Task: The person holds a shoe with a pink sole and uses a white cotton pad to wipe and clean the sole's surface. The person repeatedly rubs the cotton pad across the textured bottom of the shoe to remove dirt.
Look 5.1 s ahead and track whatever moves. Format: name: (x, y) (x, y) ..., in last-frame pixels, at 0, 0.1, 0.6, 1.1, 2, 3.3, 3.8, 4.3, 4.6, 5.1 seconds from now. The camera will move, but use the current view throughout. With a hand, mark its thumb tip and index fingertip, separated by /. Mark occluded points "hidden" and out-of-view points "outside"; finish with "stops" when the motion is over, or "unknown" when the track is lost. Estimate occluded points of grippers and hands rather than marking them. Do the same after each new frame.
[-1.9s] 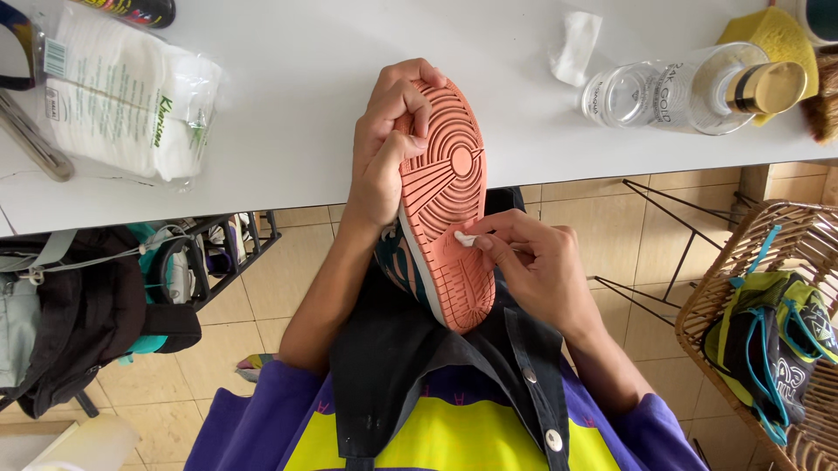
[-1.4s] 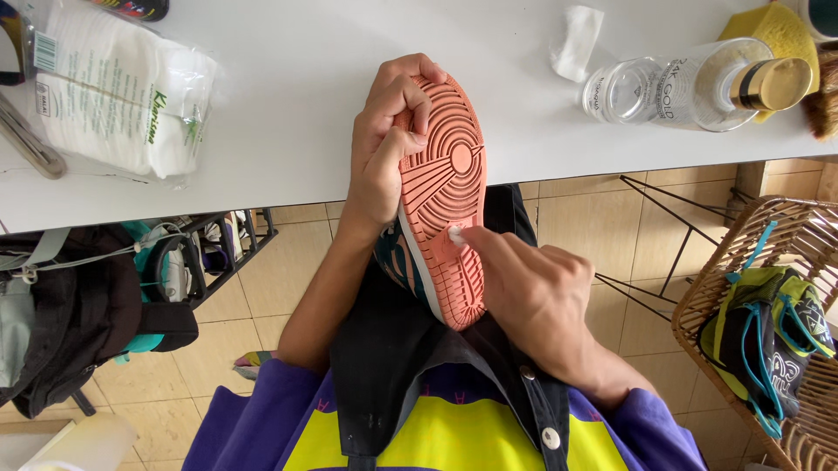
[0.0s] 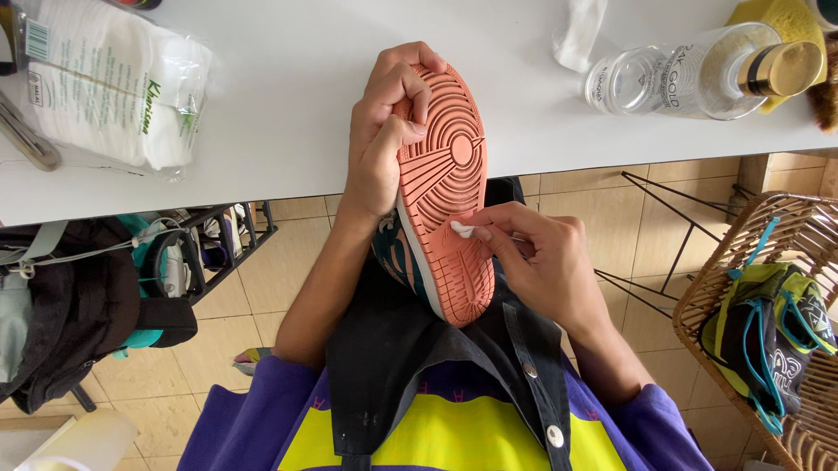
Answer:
white cotton pad: (462, 229) (459, 228) (463, 227) (458, 229) (459, 234) (464, 231) (454, 231) (455, 247) (496, 223) (488, 218)
left hand: (416, 125)/(417, 127) (414, 125)/(416, 127) (416, 125)/(417, 127) (414, 125)/(414, 125) (414, 127)/(414, 127) (416, 129)/(416, 129) (416, 129)/(416, 129) (413, 129)/(425, 120) (495, 253)/(495, 203) (495, 241)/(482, 221)
right hand: (482, 229)/(465, 223) (487, 230)/(468, 224) (479, 225)/(470, 223) (482, 229)/(468, 225) (480, 234)/(470, 231) (482, 231)/(465, 222) (478, 233)/(462, 234) (472, 245)/(460, 240) (506, 222)/(503, 215) (501, 217)/(500, 211)

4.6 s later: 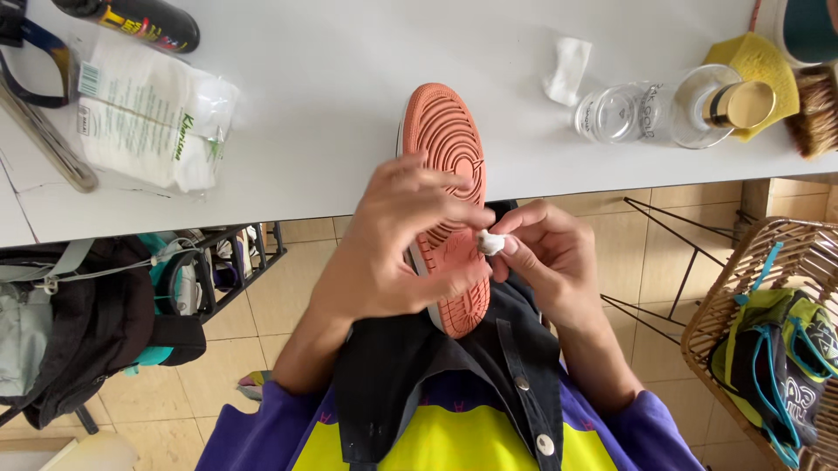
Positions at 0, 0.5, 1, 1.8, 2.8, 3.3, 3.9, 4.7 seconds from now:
white cotton pad: (491, 242) (482, 237) (485, 227) (473, 232) (456, 246) (461, 242) (461, 235) (465, 242)
left hand: (488, 268)/(488, 223) (487, 257)/(476, 239) (487, 274)/(478, 222) (472, 231)/(468, 215) (428, 141)/(440, 108) stops
right hand: (501, 242)/(498, 235) (496, 237)/(495, 231) (487, 227)/(492, 233) (498, 217)/(484, 224) (479, 247)/(459, 251) (493, 248)/(463, 243) (484, 243)/(465, 242) (498, 249)/(467, 248)

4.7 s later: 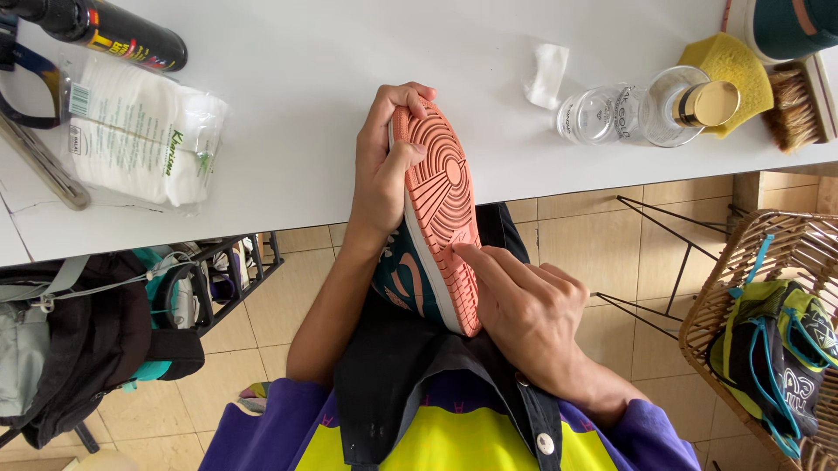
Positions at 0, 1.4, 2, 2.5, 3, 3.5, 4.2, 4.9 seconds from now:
white cotton pad: (454, 246) (454, 246) (455, 252) (456, 247) (454, 248) (460, 265) (472, 248) (467, 251)
right hand: (486, 251)/(456, 252) (477, 250)/(457, 251) (477, 255)/(455, 257) (485, 252)/(459, 253) (472, 253)/(457, 253) (475, 266)/(459, 261) (508, 250)/(472, 255) (496, 253)/(469, 255)

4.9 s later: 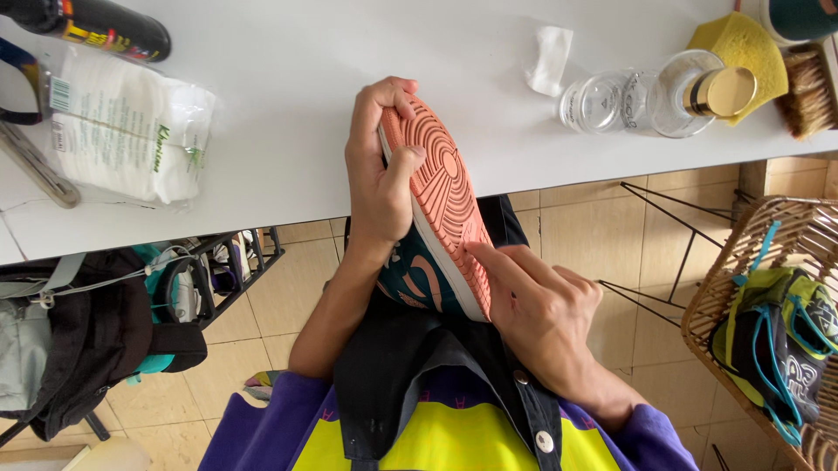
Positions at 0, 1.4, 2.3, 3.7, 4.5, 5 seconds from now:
teal sneaker with pink sole: (436, 209) (434, 210) (433, 210) (404, 235) stops
white cotton pad: (467, 247) (464, 251) (463, 246) (451, 245) (442, 223) (441, 214)
left hand: (408, 152)/(412, 122) (407, 152)/(410, 122) (406, 151)/(408, 123) (386, 151)/(411, 141) (442, 247)/(432, 217) (438, 231)/(429, 211)
right hand: (497, 249)/(469, 251) (493, 255)/(467, 257) (491, 250)/(465, 252) (458, 242)/(450, 234) (451, 220)/(450, 209) (450, 215)/(454, 208)

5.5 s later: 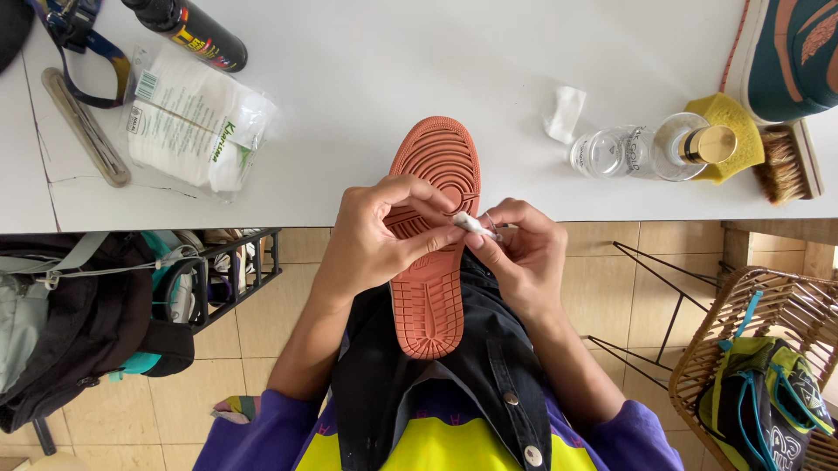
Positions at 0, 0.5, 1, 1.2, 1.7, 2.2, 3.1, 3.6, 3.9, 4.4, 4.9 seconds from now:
white cotton pad: (471, 224) (457, 222) (455, 233) (453, 242) (454, 261) (441, 273) (451, 270) (455, 271) (448, 271) (460, 262) (447, 264)
left hand: (463, 236)/(455, 211) (454, 227)/(458, 209) (444, 231)/(450, 221) (452, 237)/(449, 222) (415, 180)/(428, 131) (420, 172)/(432, 153) (418, 175)/(423, 158) stops
right hand: (466, 232)/(477, 222) (471, 225)/(465, 220) (472, 223)/(467, 226) (469, 231)/(457, 232) (464, 255)/(450, 262) (480, 273)/(444, 272) (479, 272)/(453, 268) (472, 273)/(459, 267) (497, 285)/(452, 270) (483, 262)/(461, 260) (478, 276)/(453, 260)

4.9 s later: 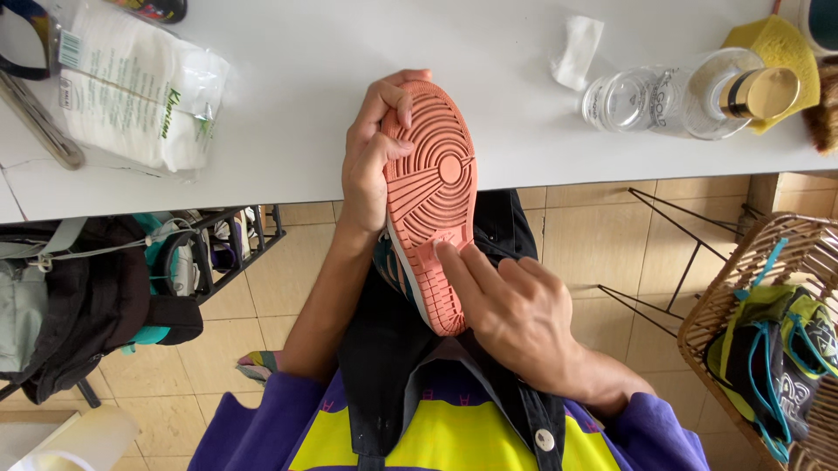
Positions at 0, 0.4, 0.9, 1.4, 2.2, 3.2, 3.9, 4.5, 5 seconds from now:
white cotton pad: (439, 246) (434, 243) (438, 243) (423, 248) (445, 258) (441, 256) (470, 242) (477, 234) (454, 236)
right hand: (474, 258)/(445, 241) (483, 250)/(435, 243) (469, 238)/(436, 242) (466, 231)/(423, 243) (479, 242)/(441, 258) (477, 248)/(440, 257) (532, 261)/(465, 244) (526, 230)/(464, 238) (473, 245)/(437, 241)

